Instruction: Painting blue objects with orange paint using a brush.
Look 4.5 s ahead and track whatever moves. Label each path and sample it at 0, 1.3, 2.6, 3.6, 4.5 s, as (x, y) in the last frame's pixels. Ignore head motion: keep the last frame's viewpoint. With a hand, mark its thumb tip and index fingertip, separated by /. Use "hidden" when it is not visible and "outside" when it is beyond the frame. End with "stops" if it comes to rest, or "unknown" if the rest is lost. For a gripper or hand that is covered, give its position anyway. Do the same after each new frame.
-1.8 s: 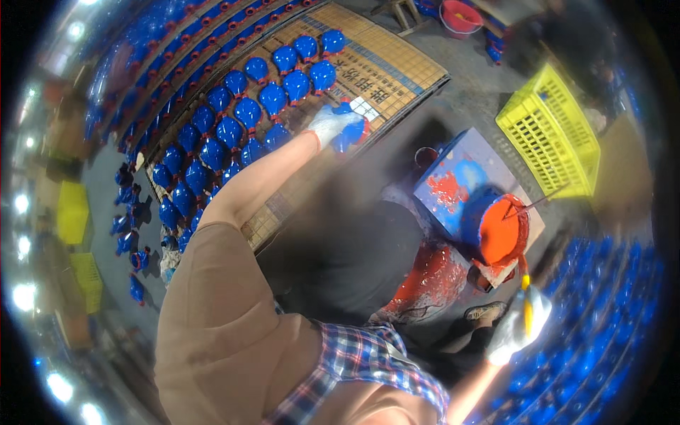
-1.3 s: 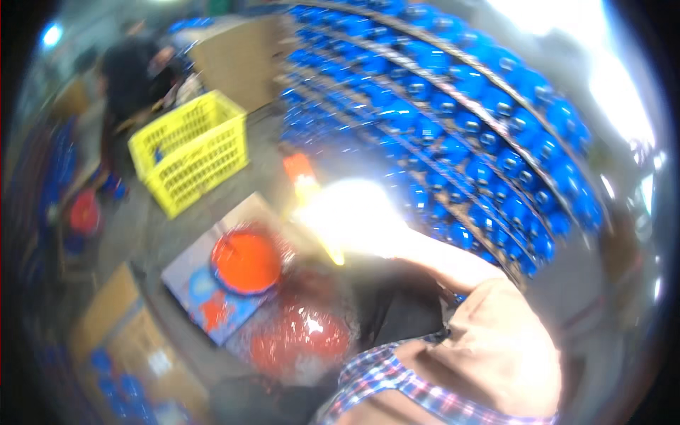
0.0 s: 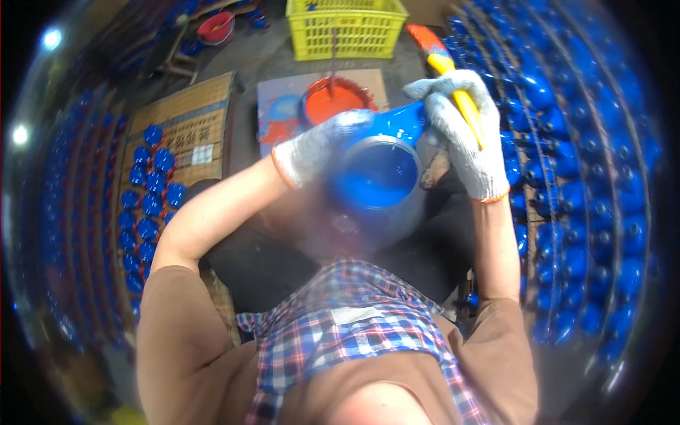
yellow-handled paintbrush: (446, 72) (382, 162) (432, 155) (429, 135) (408, 134)
blue metal pump housing: (377, 165) (314, 198) (321, 197) (303, 167) (333, 185)
left hand: (365, 121)/(392, 126) (327, 216)/(323, 181) (322, 228)/(331, 168) (253, 130)/(317, 125) (317, 208)/(340, 210)
right hand: (438, 102)/(439, 91) (380, 171)/(373, 154) (445, 145)/(437, 137) (435, 128)/(426, 127) (415, 122)/(401, 131)

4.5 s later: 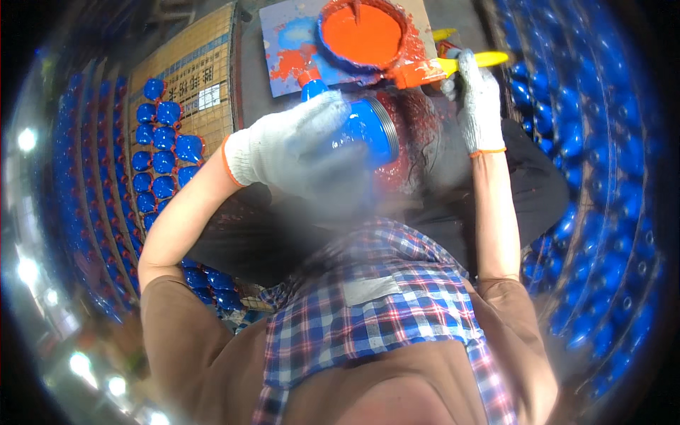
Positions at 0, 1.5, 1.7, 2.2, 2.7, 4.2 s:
yellow-handled paintbrush: (452, 66) (447, 160) (482, 71) (416, 71) (447, 119) (439, 51)
blue metal pump housing: (351, 133) (348, 108) (351, 134) (354, 141) (360, 162) (205, 63)
left hand: (332, 160)/(359, 170) (311, 84)/(357, 90) (355, 118)/(364, 97) (354, 161)/(361, 105) (363, 160)/(379, 131) (211, 94)/(191, 51)
right hand: (461, 53)/(442, 62) (448, 168)/(445, 161) (469, 82)/(471, 61) (409, 73)/(405, 61) (448, 129)/(448, 111) (445, 61)/(446, 47)

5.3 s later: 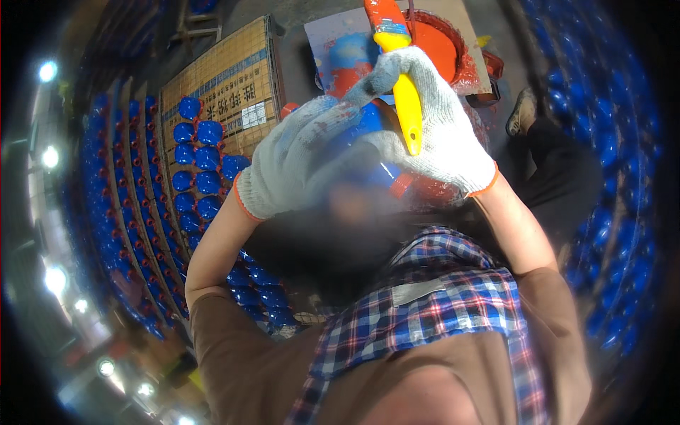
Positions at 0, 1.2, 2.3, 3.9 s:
yellow-handled paintbrush: (396, 55) (466, 39) outside hidden
blue metal pump housing: (359, 143) (259, 119) hidden (209, 107)
left hand: (342, 158)/(370, 140) (289, 141)/(221, 91) (234, 114)/(226, 108) (297, 153)/(310, 167)
right hand: (366, 149)/(376, 90) (427, 74)/(438, 55) (454, 26)/(459, 16) unknown

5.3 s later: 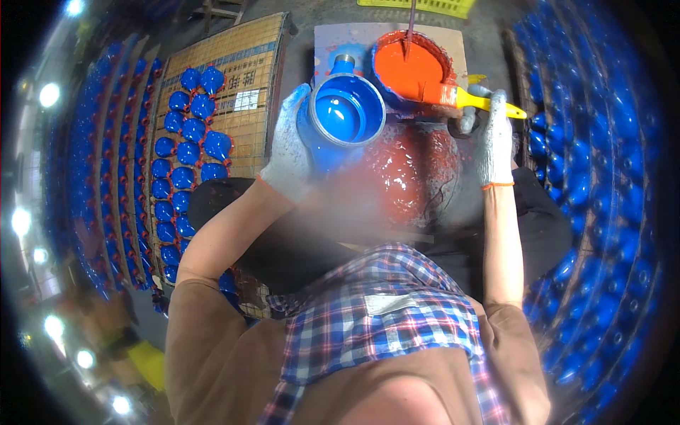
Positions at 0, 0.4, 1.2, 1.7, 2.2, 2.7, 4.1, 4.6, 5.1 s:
yellow-handled paintbrush: (471, 100) (451, 88) (474, 93) (461, 115) (471, 152) (464, 149) (492, 153) (511, 123) (448, 77)
blue metal pump housing: (342, 117) (334, 124) (365, 141) (371, 155) (373, 188) (367, 172) (374, 165) (359, 111) (351, 142)
left hand: (291, 86)/(347, 89) (291, 98)/(334, 99) (373, 165)/(374, 108) (373, 171)/(382, 122) (357, 160)/(379, 157) (379, 158)/(420, 158) (340, 127)/(377, 129) (296, 89)/(362, 93) (354, 142)/(352, 112)
right hand: (495, 90)/(470, 85) (442, 88)/(451, 81) (485, 78)/(471, 87) (458, 111)/(455, 100) (472, 160)/(474, 144) (466, 161)/(469, 144) (489, 151)/(493, 137) (518, 120)/(514, 110) (438, 77)/(450, 81)

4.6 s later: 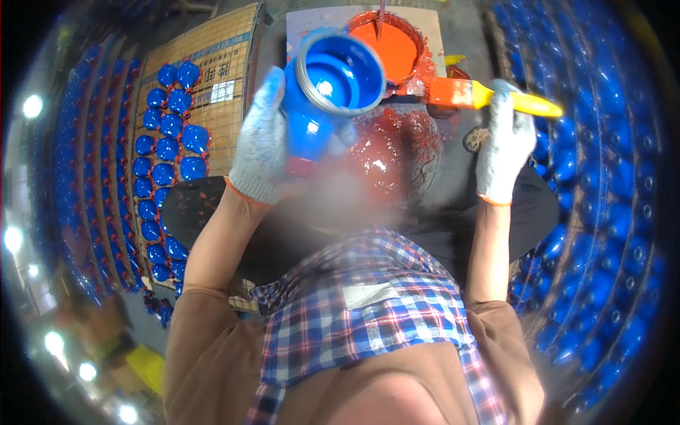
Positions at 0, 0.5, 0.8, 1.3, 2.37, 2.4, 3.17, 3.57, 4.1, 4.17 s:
yellow-handled paintbrush: (489, 97) (423, 55) (452, 72) (440, 77) (460, 138) (469, 125) (431, 98) (434, 111) (467, 106) (468, 104)
blue metal pump housing: (327, 90) (323, 125) (346, 120) (378, 144) (355, 106) (354, 106) (352, 129) (348, 136) (327, 95) (318, 89)
left hand: (261, 73)/(330, 73) (324, 123)/(323, 94) (341, 148)/(354, 114) (362, 162)/(391, 182) (338, 79)/(358, 75) (342, 81)/(355, 76) (363, 144)/(358, 107) (340, 120)/(381, 114) (342, 143)/(321, 42) (333, 137)/(308, 32)
right hand: (496, 92)/(491, 84) (412, 56)/(425, 60) (455, 63)/(452, 70) (442, 71)/(438, 64) (444, 146)/(445, 135) (451, 130)/(454, 116) (420, 102)/(422, 86) (437, 121)/(438, 104) (473, 115)/(477, 100) (475, 112)/(479, 98)

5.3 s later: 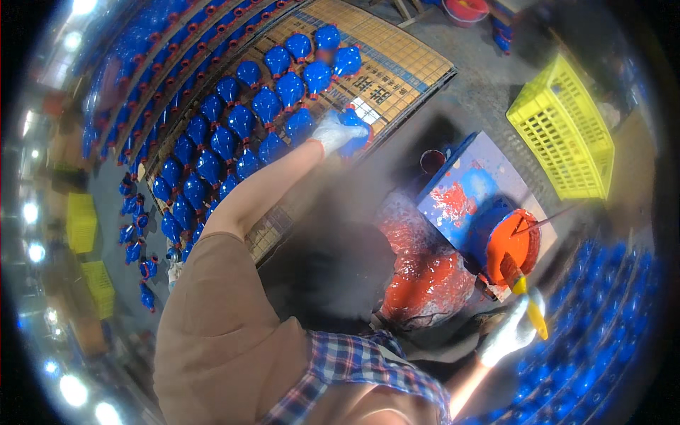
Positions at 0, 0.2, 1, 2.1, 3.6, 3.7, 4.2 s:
yellow-handled paintbrush: (523, 291) (524, 290) hidden (539, 332) (479, 327) (481, 322) (506, 311)
blue metal pump housing: (352, 132) (336, 112) hidden (346, 137) stops
blue metal pump housing: hidden hidden hidden (450, 333) (410, 299) (421, 294) (440, 253)
left hand: (367, 133)/(347, 119) (351, 120)/(325, 102) (342, 166)/(333, 149) (477, 317)/(481, 311) (420, 309)/(431, 292) (429, 297)/(446, 306) (428, 217)/(450, 231)

